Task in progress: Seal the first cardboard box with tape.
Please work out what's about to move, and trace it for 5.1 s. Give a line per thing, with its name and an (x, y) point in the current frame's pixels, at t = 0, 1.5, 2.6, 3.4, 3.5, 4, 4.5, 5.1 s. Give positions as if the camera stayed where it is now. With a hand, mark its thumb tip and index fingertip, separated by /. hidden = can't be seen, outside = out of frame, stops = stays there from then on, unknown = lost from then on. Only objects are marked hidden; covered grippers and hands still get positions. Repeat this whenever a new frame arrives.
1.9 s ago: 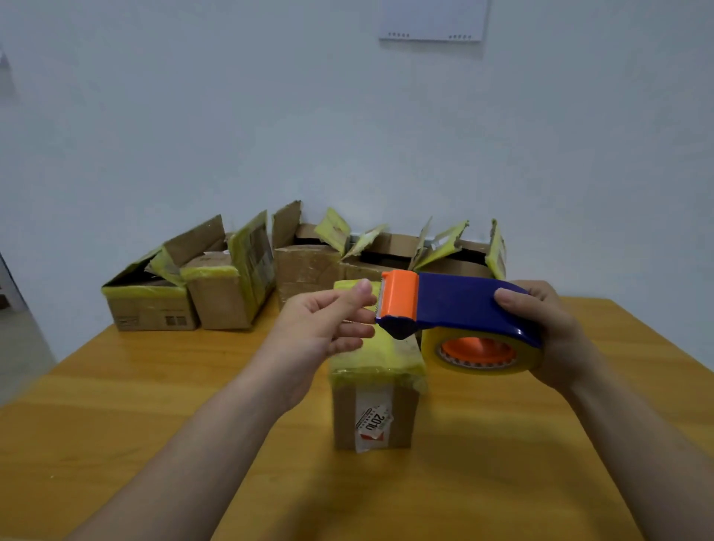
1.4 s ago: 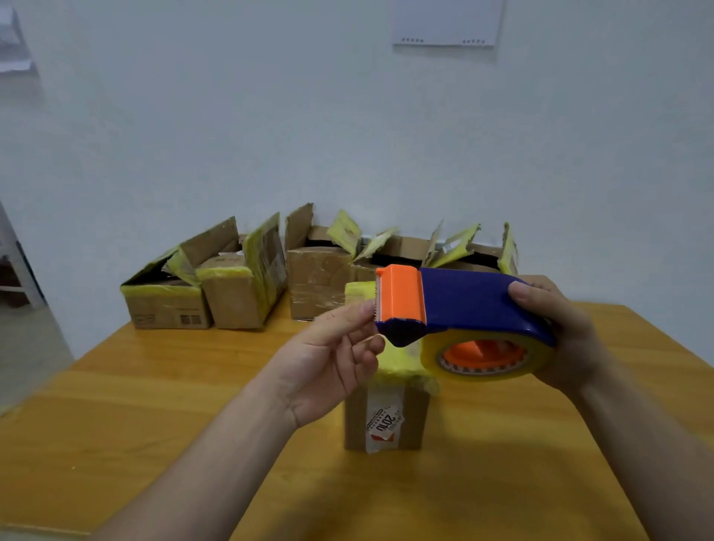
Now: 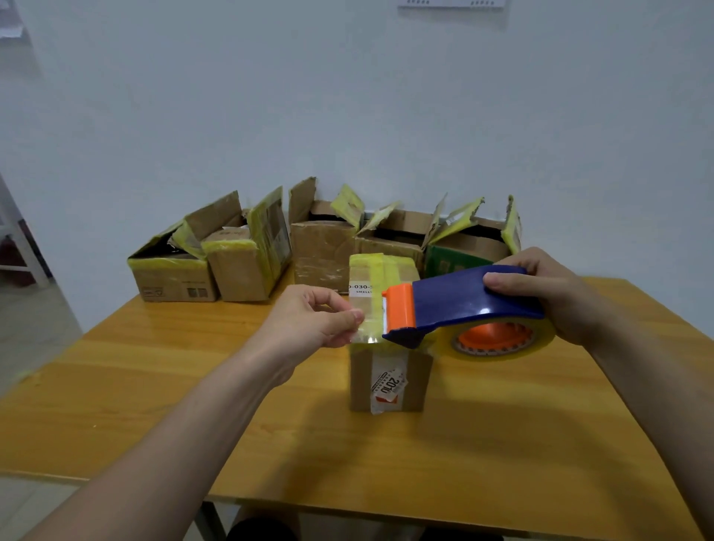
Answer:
blue and orange tape dispenser: (474, 308) (463, 302) (527, 320) (536, 310) (536, 305) (500, 318) (504, 286) (409, 236)
left hand: (359, 318)/(353, 322) (362, 309)/(380, 298) (371, 312)/(390, 310) (447, 293)/(443, 299) (441, 278)/(442, 285) (426, 281)/(435, 286) (421, 288)/(407, 294) (401, 343)/(408, 316)
right hand: (487, 275)/(471, 296) (453, 268)/(448, 286) (519, 286)/(516, 307) (520, 280)/(525, 301) (500, 284)/(523, 293) (460, 316)/(501, 298) (490, 252)/(513, 280) (434, 218)/(421, 231)

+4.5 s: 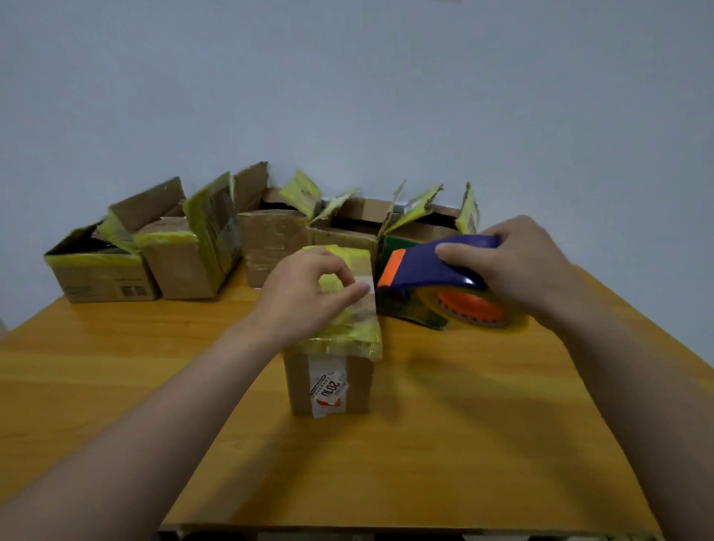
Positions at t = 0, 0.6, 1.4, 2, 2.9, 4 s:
blue and orange tape dispenser: (452, 279) (356, 227) (359, 238) (358, 238) (381, 229) (387, 245)
small brown box with yellow tape: (331, 335) (331, 335) (331, 335) (328, 335) (314, 324) (319, 344)
left hand: (368, 283)/(355, 289) (346, 343)/(356, 312) (295, 322)/(314, 302) (357, 346)/(361, 324) (313, 331)/(289, 312) (318, 293)/(300, 286)
right hand: (436, 244)/(462, 272) (380, 207)/(368, 221) (391, 231)/(368, 231) (392, 232)/(370, 228) (402, 214)/(377, 230) (397, 228)/(404, 274)

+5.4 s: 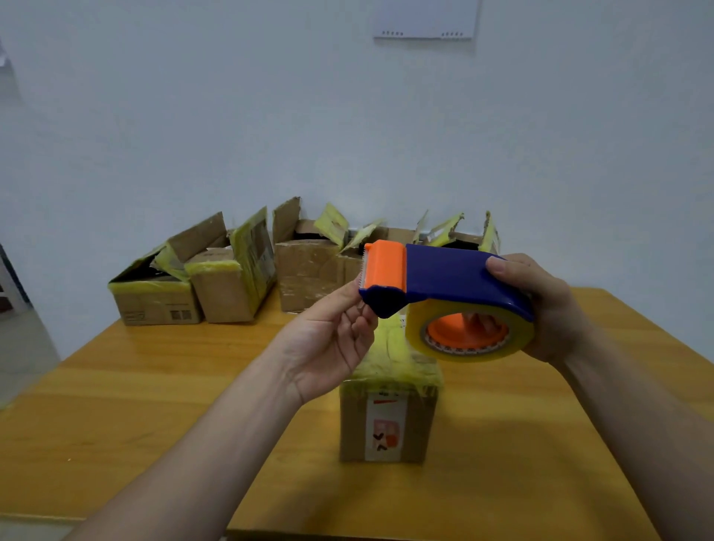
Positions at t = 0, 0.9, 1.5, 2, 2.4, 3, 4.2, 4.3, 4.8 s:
blue and orange tape dispenser: (452, 294) (466, 326) (506, 347) (504, 347) (503, 347) (501, 352) (547, 357) (544, 349) (501, 357)
left hand: (366, 286)/(386, 288) (371, 325)/(374, 330) (358, 357)/(350, 363) (360, 363)/(353, 364) (303, 345)/(313, 325) (396, 333)/(411, 313) (427, 353)/(417, 319) (427, 354)/(417, 321) (447, 357)/(412, 322)
right hand: (485, 262)/(460, 286) (484, 289)/(470, 319) (500, 306)/(498, 335) (474, 310)/(482, 330) (478, 307)/(485, 332) (485, 311)/(488, 339) (514, 316)/(534, 342) (503, 313)/(528, 333) (461, 342)/(494, 338)

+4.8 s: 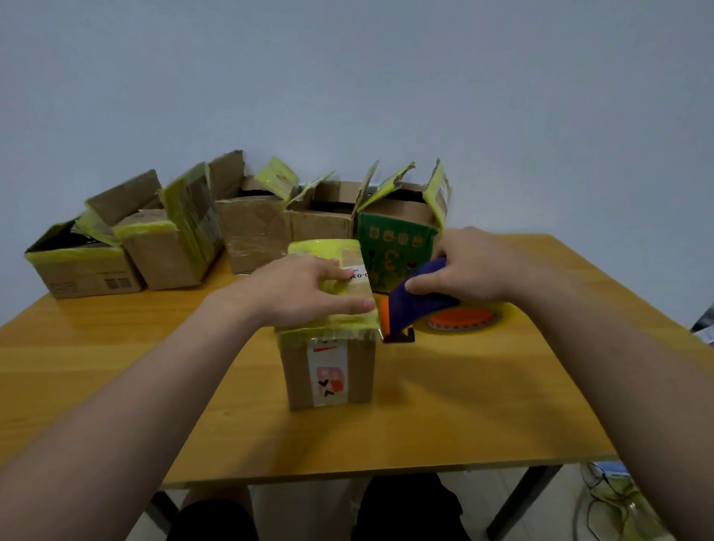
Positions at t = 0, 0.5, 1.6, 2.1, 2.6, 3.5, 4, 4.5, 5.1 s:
blue and orange tape dispenser: (437, 297) (406, 237) (341, 220) (342, 221) (345, 220) (351, 221) (351, 219) (381, 217) (372, 220)
small brown box with yellow tape: (328, 328) (328, 328) (328, 328) (328, 328) (328, 328) (328, 328) (326, 323) (311, 316) (316, 326)
left hand: (379, 298)/(355, 271) (391, 329)/(366, 280) (331, 324)/(336, 303) (329, 328)/(331, 311) (286, 336)/(282, 305) (344, 331)/(344, 320) (365, 329)/(358, 324) (342, 328)/(322, 325) (298, 330)/(276, 302)
right hand: (399, 285)/(433, 280) (402, 201)/(416, 235) (362, 201)/(346, 220) (362, 204)/(345, 220) (364, 206)/(349, 214) (376, 206)/(355, 211) (382, 210)/(361, 212) (405, 207)/(387, 204) (396, 207)/(375, 207)

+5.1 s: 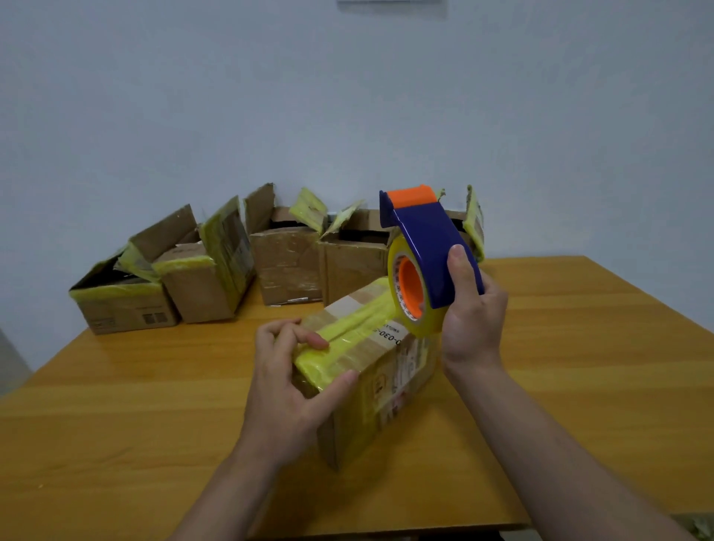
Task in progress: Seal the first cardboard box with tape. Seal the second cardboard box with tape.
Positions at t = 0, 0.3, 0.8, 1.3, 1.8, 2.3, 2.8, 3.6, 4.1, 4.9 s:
blue and orange tape dispenser: (427, 259) (466, 265) (614, 261) (556, 253) (530, 230) (537, 210) (507, 201) (436, 219) (433, 220) (415, 222)
small brown box with yellow tape: (366, 368) (421, 396) (534, 350) (537, 315) (518, 283) (514, 275) stops
green and brown printed cardboard box: (442, 254) (442, 254) (442, 254) (442, 254) (439, 267) (440, 284) (420, 335) (382, 336) (385, 340) (386, 344)
left hand: (354, 376)/(325, 344) (422, 464)/(398, 360) (519, 366)/(525, 309) (492, 279)/(470, 258) (497, 267)/(457, 231) (497, 287)/(461, 253) (438, 349)/(434, 295) (317, 293)/(299, 280) (314, 300)/(302, 251) (331, 358)/(326, 283)
right hand: (454, 245)/(429, 245) (499, 252)/(468, 261) (626, 264)/(612, 307) (517, 254)/(548, 278) (506, 234)/(532, 249) (513, 217)/(537, 234) (522, 194)/(517, 235) (465, 189)/(441, 209) (460, 174)/(436, 193) (434, 174)/(416, 200)

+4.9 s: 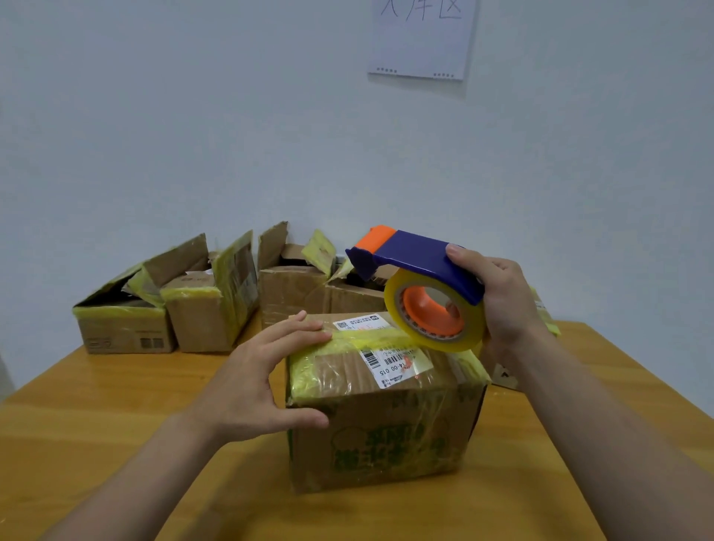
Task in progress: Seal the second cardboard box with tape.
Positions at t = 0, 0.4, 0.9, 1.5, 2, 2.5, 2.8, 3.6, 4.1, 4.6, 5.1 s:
blue and orange tape dispenser: (426, 286) (427, 294) (429, 311) (415, 322) (413, 309) (415, 311) (415, 307) (404, 295) (421, 304) (413, 303) (405, 297)
green and brown printed cardboard box: (385, 402) (378, 427) stops
left hand: (330, 413)/(332, 333) (309, 425)/(323, 350) (324, 417)/(325, 356) (314, 319)/(328, 324) (330, 301)/(336, 342) (320, 272)/(335, 329) (324, 281)/(342, 328) (324, 321)/(333, 326) (301, 331)/(300, 345) (308, 328)/(300, 341) (311, 335)/(295, 330)
right hand: (449, 244)/(429, 265) (437, 249)/(427, 277) (441, 253)/(428, 281) (412, 269)/(401, 293) (424, 260)/(407, 279) (427, 263)/(414, 291) (430, 264)/(417, 293) (436, 257)/(414, 283) (404, 261)/(407, 295) (382, 266)/(395, 296) (359, 266)/(386, 291)

